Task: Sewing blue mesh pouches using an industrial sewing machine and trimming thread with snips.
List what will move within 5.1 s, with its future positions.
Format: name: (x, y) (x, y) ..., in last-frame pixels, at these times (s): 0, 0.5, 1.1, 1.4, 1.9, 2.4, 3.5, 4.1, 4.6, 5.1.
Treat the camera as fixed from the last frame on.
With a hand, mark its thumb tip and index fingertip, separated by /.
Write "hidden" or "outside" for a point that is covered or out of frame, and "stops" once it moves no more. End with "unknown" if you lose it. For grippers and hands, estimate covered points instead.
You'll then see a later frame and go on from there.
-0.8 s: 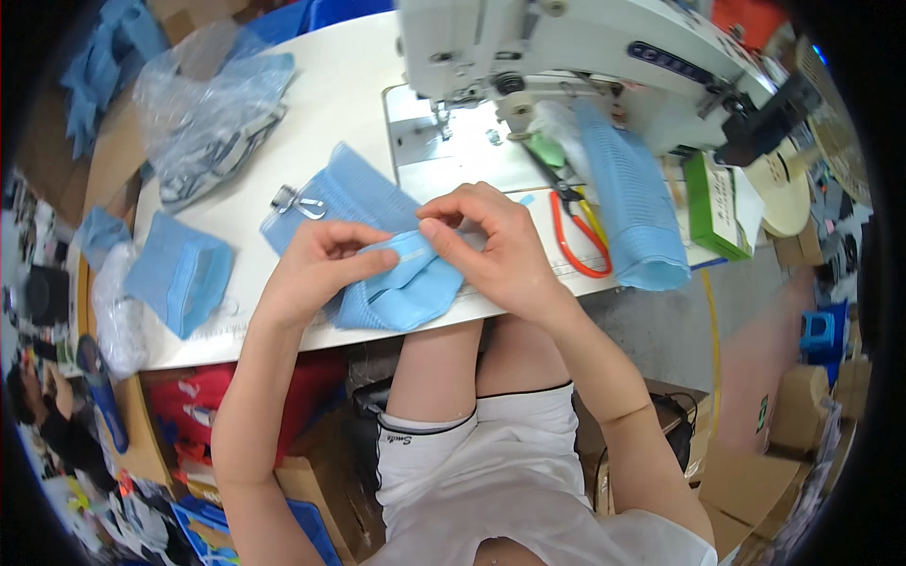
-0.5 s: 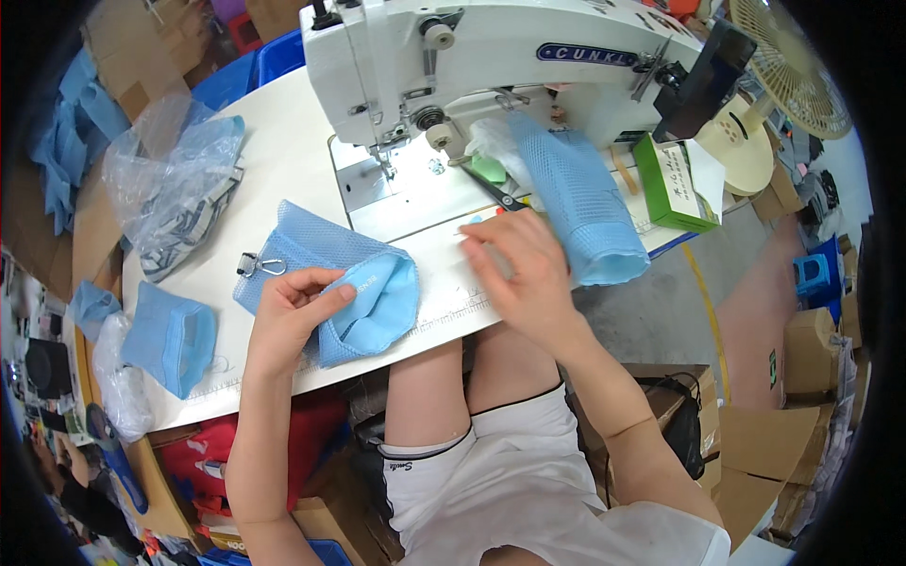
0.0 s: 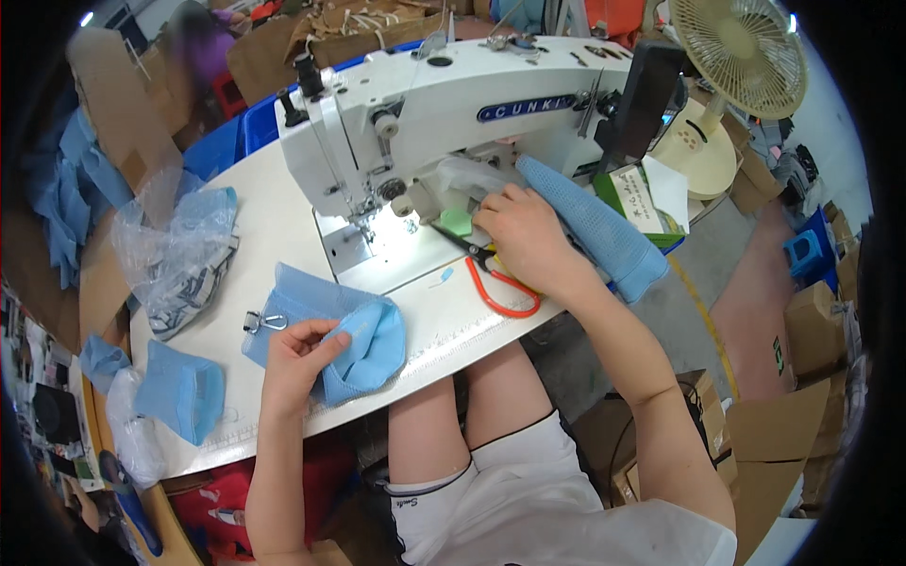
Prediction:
folded blue mesh pouch: (602, 229) (595, 208) (605, 197) (625, 186) (638, 183) (609, 218) (551, 251) stops
left hand: (345, 339)/(340, 324) (345, 339)/(341, 324) (359, 340)/(359, 327) (369, 340)/(371, 326) (368, 342)/(371, 326) (362, 333)/(365, 318) (353, 325)/(357, 304) (354, 327)/(361, 315) stops
right hand: (498, 233)/(483, 222) (482, 213)/(480, 204) (500, 202)/(496, 195) (498, 201)/(493, 196) (509, 188)/(502, 182) (489, 239)/(480, 232) (385, 321)/(378, 286) (390, 315)/(378, 288) (390, 325)/(379, 299) (392, 324)/(381, 298)

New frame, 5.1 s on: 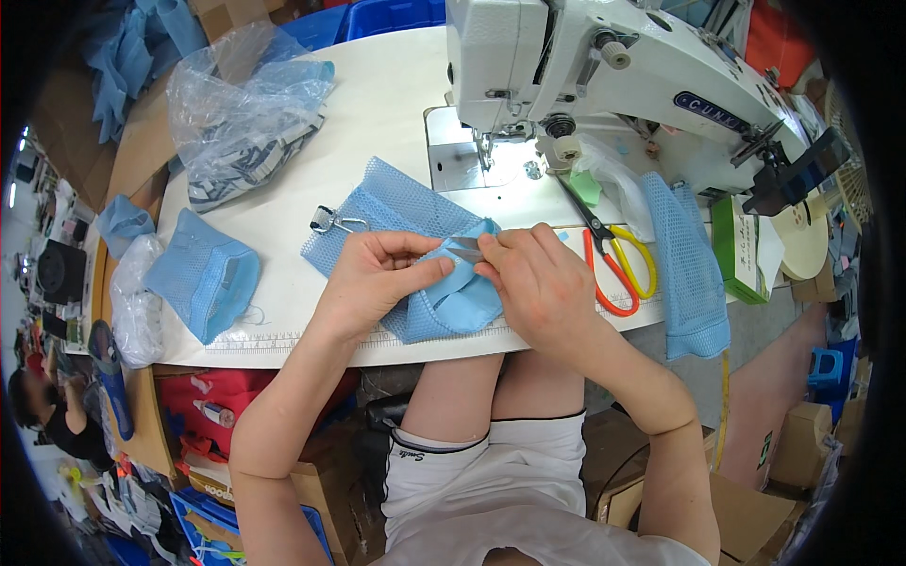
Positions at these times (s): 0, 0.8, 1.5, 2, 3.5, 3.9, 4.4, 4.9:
metal thread snips: (469, 250) (491, 237) (510, 286) (513, 288) (512, 290) (541, 293) (520, 293) (518, 294)
left hand: (446, 265)/(447, 250) (457, 271)/(452, 256) (459, 299)/(455, 297) (459, 300)/(457, 297) (452, 300)/(457, 294) (461, 301)/(461, 300) stops
right hand: (484, 270)/(486, 238) (495, 257)/(500, 237) (515, 304)/(521, 273) (520, 306)/(525, 277) (515, 305)/(523, 275) (511, 310)/(523, 271) (520, 306)/(525, 271) (511, 304)/(519, 270)

